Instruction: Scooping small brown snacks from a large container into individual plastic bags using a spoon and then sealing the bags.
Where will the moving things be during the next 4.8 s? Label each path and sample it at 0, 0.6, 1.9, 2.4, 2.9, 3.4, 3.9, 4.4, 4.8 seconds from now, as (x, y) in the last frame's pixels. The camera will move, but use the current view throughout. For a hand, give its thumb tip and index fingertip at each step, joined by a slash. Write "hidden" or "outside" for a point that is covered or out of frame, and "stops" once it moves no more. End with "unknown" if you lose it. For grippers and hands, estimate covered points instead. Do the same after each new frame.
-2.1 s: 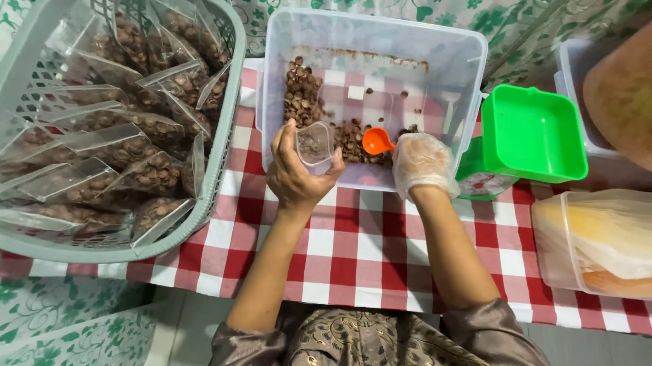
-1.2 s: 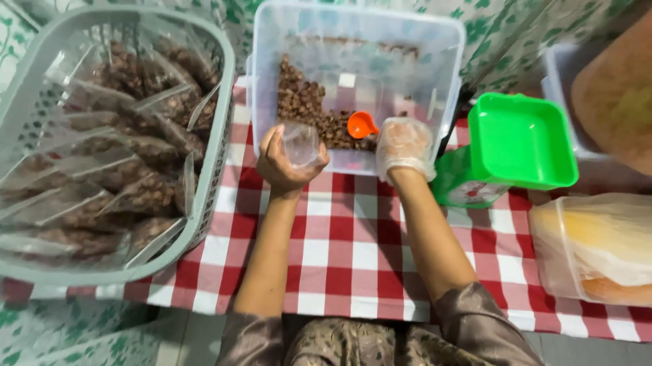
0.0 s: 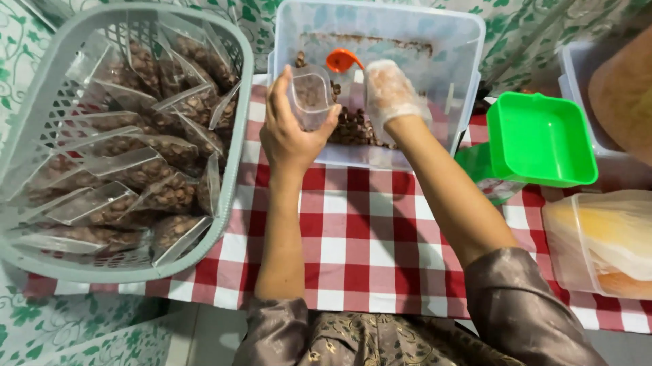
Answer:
orange plastic spoon: (346, 59) (323, 87) (364, 83) (421, 68) (437, 50) (381, 64) (375, 63) (413, 47) (397, 96)
small clear zip bag: (310, 96) (302, 101) (328, 105) (355, 104) (364, 93) (354, 94) (342, 95) stops
left hand: (340, 110)/(285, 73) (332, 108)/(273, 78) (352, 125)/(307, 78) (372, 119)/(337, 74) (383, 104)/(345, 62) (380, 97)/(327, 64) (364, 110)/(324, 68) (364, 97)/(319, 60) (363, 106)/(319, 67)
right hand: (376, 91)/(374, 98) (340, 101)/(343, 112) (383, 62)/(371, 85) (468, 39)/(439, 85) (483, 22)/(460, 58) (398, 57)/(394, 59) (385, 84)/(387, 84) (429, 66)/(418, 62) (397, 111)/(399, 114)

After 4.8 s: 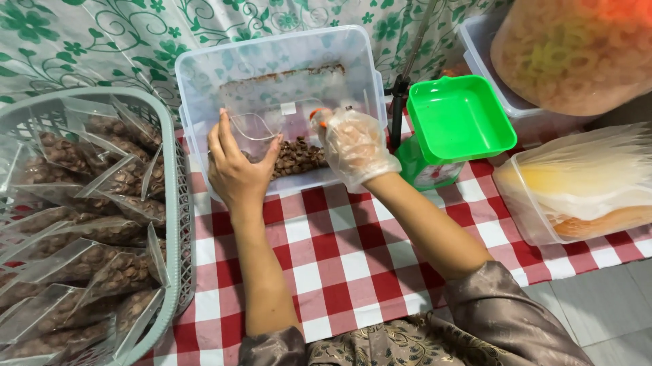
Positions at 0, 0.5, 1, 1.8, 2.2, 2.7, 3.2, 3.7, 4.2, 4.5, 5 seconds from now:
orange plastic spoon: (317, 116) (328, 119) (327, 123) (340, 113) (339, 121) (306, 147) (289, 126) (280, 142) (296, 138) (294, 144) (304, 117)
small clear zip bag: (254, 133) (254, 138) (257, 145) (251, 144) (251, 145) (254, 145) (246, 146) (246, 147) (246, 146) (247, 147) (257, 144)
left hand: (282, 137)/(224, 114) (283, 139)/(223, 121) (287, 146)/(230, 129) (283, 145)/(222, 126) (283, 147)/(222, 128) (284, 147)/(223, 128) (276, 144)/(216, 130) (277, 145)/(217, 130) (276, 145)/(216, 131) (277, 146)/(218, 130) (286, 149)/(229, 127)
right hand: (322, 130)/(325, 131) (329, 128)/(340, 139) (327, 132)/(340, 138) (325, 135)/(331, 126) (326, 144)/(332, 136) (309, 139)/(317, 136) (291, 122)/(300, 126) (282, 153)/(283, 145) (289, 135)/(299, 143) (293, 131)/(306, 150) (316, 89)/(315, 107)

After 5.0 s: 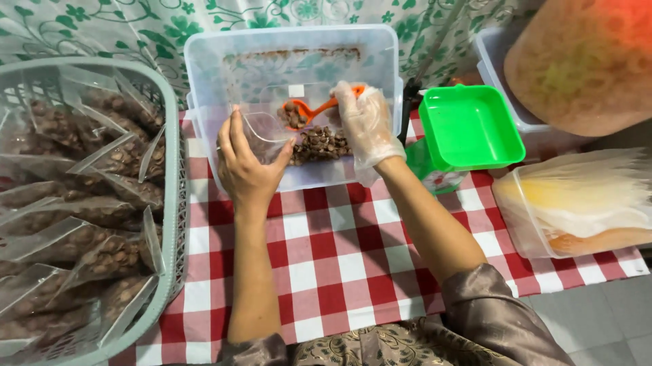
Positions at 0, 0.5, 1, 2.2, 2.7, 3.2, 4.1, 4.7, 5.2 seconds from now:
orange plastic spoon: (318, 109) (328, 89) (311, 90) (253, 111) (297, 77) (350, 103) (319, 120) (307, 131) (316, 91)
small clear zip bag: (267, 132) (270, 135) (269, 134) (244, 136) (247, 135) (250, 134) (249, 134) (246, 136) (259, 134)
left hand: (295, 140)/(240, 112) (298, 139)/(243, 111) (296, 138)/(240, 111) (268, 138)/(216, 119) (277, 130)/(217, 115) (279, 132)/(219, 115) (280, 133)/(221, 116) (275, 133)/(211, 116) (284, 134)/(227, 113)
right hand: (334, 81)/(329, 99) (365, 64)/(349, 78) (349, 66)/(335, 75) (274, 136)/(275, 118) (309, 100)/(306, 87) (334, 122)/(338, 122) (313, 122)/(321, 130) (323, 106)/(318, 129) (352, 67)/(339, 79)

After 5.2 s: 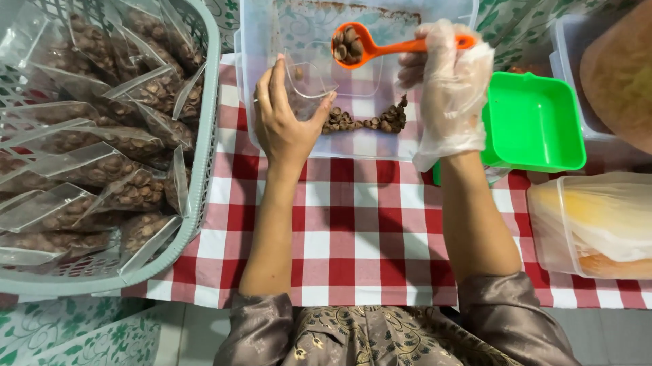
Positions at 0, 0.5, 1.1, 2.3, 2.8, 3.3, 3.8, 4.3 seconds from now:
orange plastic spoon: (387, 48) (369, 58) (320, 62) (369, 103) (332, 108) (341, 98) (371, 53) (356, 44)
small clear zip bag: (308, 88) (315, 94) (312, 91) (292, 88) (291, 88) (291, 88) (296, 89) (298, 90)
left hand: (334, 93)/(280, 58) (340, 97)/(287, 58) (329, 92)/(290, 63) (323, 95)/(252, 59) (321, 94)/(253, 59) (323, 94)/(257, 58) (328, 97)/(265, 59) (328, 99)/(266, 59)
right hand: (438, 24)/(416, 38) (416, 31)/(398, 43) (338, 95)/(331, 73) (369, 89)/(368, 113) (346, 93)/(348, 124) (361, 84)/(350, 98) (415, 34)/(395, 45) (405, 25)/(388, 34)

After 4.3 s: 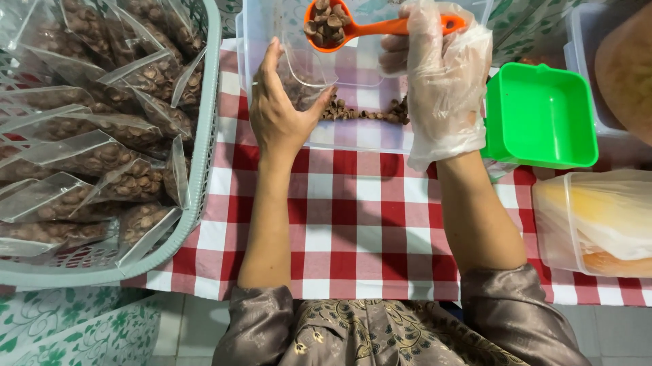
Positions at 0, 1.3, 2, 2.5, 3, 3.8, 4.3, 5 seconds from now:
orange plastic spoon: (369, 27) (332, 25) hidden hidden hidden (363, 69) (382, 36) (355, 40)
right hand: (423, 7)/(403, 17) (367, 77)/(358, 44) (403, 56)/(403, 66) (389, 73)/(388, 87) (343, 72)/(345, 91) (390, 51)/(377, 72) (440, 12)/(415, 24) (399, 21)/(386, 27)

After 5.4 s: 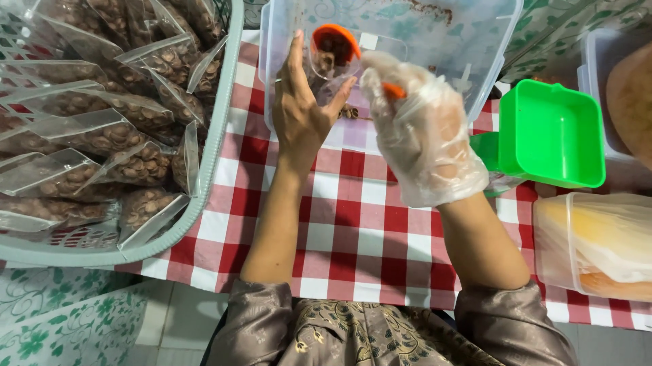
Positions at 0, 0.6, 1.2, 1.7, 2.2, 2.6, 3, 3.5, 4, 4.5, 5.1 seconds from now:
orange plastic spoon: (351, 51) (351, 37) (395, 89) (374, 96) (355, 101) (364, 92) (383, 83) (358, 104) stops
right hand: (374, 74)/(366, 57) (378, 86)/(369, 57) (397, 86)/(402, 104) (385, 110)/(387, 119) (369, 86)/(367, 95) (378, 72)/(372, 103) (408, 59)/(393, 82) (369, 86)/(369, 99) (368, 80)/(367, 97) (369, 95)/(371, 111) (374, 88)/(371, 100)

